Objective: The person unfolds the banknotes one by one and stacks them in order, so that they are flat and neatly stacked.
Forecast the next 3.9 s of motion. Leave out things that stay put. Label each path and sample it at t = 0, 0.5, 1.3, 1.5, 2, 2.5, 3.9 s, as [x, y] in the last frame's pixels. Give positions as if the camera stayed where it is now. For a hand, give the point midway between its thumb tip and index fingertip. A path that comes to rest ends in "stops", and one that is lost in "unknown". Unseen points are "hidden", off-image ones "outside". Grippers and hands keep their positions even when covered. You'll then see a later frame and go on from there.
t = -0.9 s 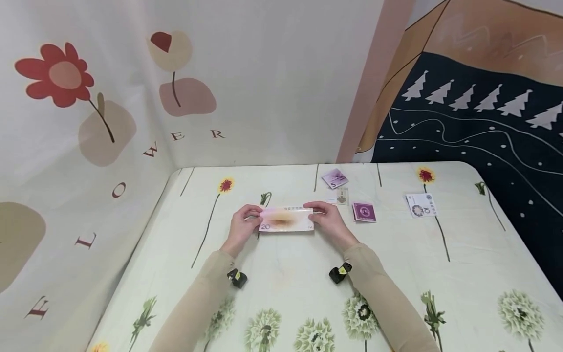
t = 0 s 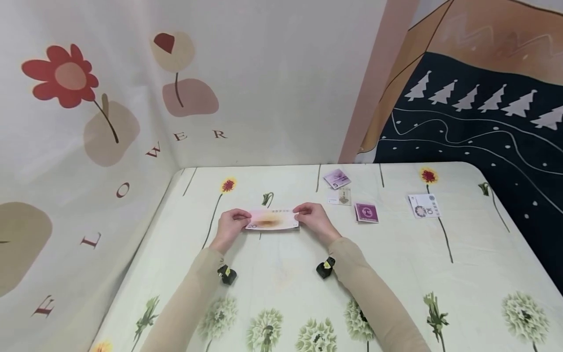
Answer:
left hand: [241, 219] [242, 220] [243, 223] [241, 219] [253, 220] [262, 221] [283, 224]
right hand: [287, 215] [286, 215] [287, 216] [290, 216] [304, 220] [326, 218] [378, 215]

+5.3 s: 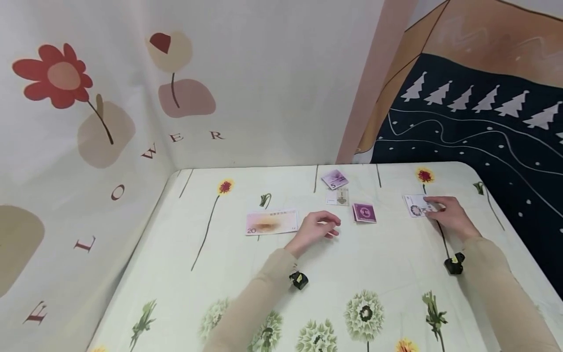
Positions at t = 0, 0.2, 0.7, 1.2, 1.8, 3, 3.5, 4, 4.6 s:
pale blue 10 yuan banknote: [418, 205] [416, 206] [406, 211] [405, 211] [407, 212] [384, 219] [370, 217] [356, 216] [348, 217]
left hand: [330, 224] [338, 226] [375, 229] [396, 216] [394, 209] [373, 219] [355, 211] [340, 215] [320, 213]
right hand: [421, 206] [417, 207] [408, 210] [407, 211] [403, 213] [375, 208] [370, 207] [364, 208] [363, 211]

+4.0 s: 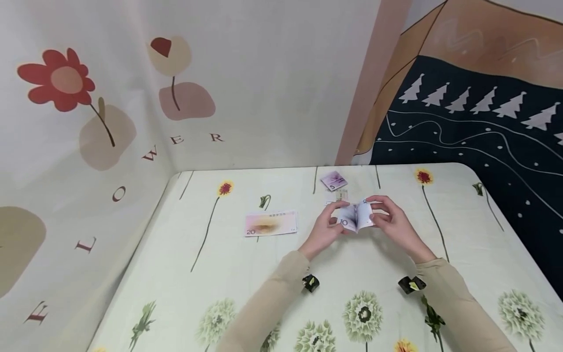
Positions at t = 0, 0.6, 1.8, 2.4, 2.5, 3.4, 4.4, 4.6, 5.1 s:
pale blue 10 yuan banknote: [354, 217] [347, 218] [326, 219] [307, 218] [304, 218] [276, 219] [269, 222] stops
left hand: [338, 216] [318, 214] [292, 216] [275, 217] [273, 218] [246, 220] stops
right hand: [362, 209] [361, 212] [340, 214] [323, 215] [320, 216] [290, 215] [282, 220] stops

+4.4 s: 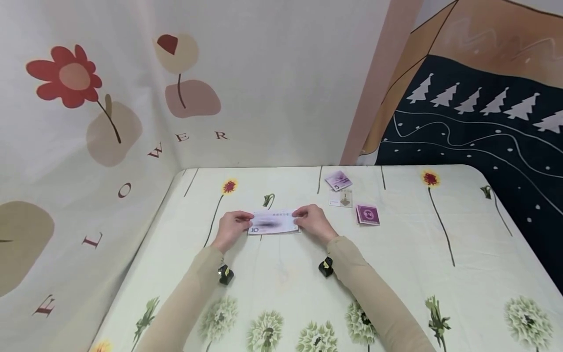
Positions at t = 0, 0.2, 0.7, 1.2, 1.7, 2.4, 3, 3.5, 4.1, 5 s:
light purple 5 yuan banknote: [339, 181] [339, 181] [339, 181] [339, 181] [339, 181] [337, 181] [336, 181] [339, 182] [337, 180] [330, 193]
left hand: [244, 221] [245, 222] [246, 220] [252, 218] [270, 221] [303, 219] [314, 215] [319, 203] [320, 188] [311, 194]
right hand: [286, 219] [287, 219] [286, 220] [303, 211] [325, 196] [338, 178] [337, 178] [340, 181] [341, 174] [332, 193]

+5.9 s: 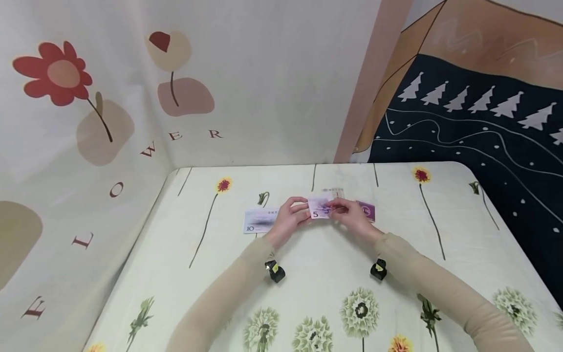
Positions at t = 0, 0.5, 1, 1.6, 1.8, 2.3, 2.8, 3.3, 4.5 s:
light purple 5 yuan banknote: [319, 208] [319, 216] [319, 218] [322, 218] [320, 218] [317, 221] [312, 223] [304, 224] [273, 220]
left hand: [301, 208] [304, 216] [307, 218] [299, 217] [294, 218] [286, 221] [280, 225] [272, 225] [242, 223]
right hand: [322, 211] [314, 216] [312, 217] [330, 211] [331, 213] [331, 217] [328, 221] [319, 221] [287, 218]

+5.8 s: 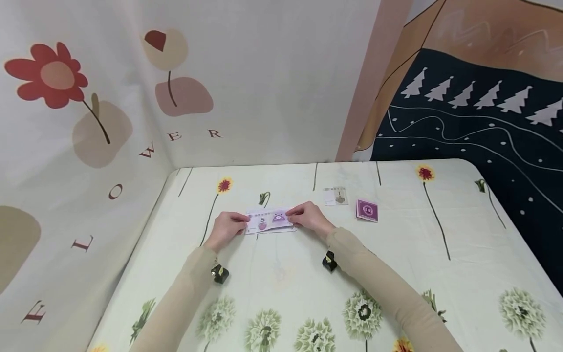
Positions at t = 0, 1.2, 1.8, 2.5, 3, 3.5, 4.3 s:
left hand: [238, 224] [247, 218] [263, 217] [290, 207] [309, 199] [317, 195] [322, 193]
right hand: [280, 218] [298, 212] [322, 201] [333, 192] stops

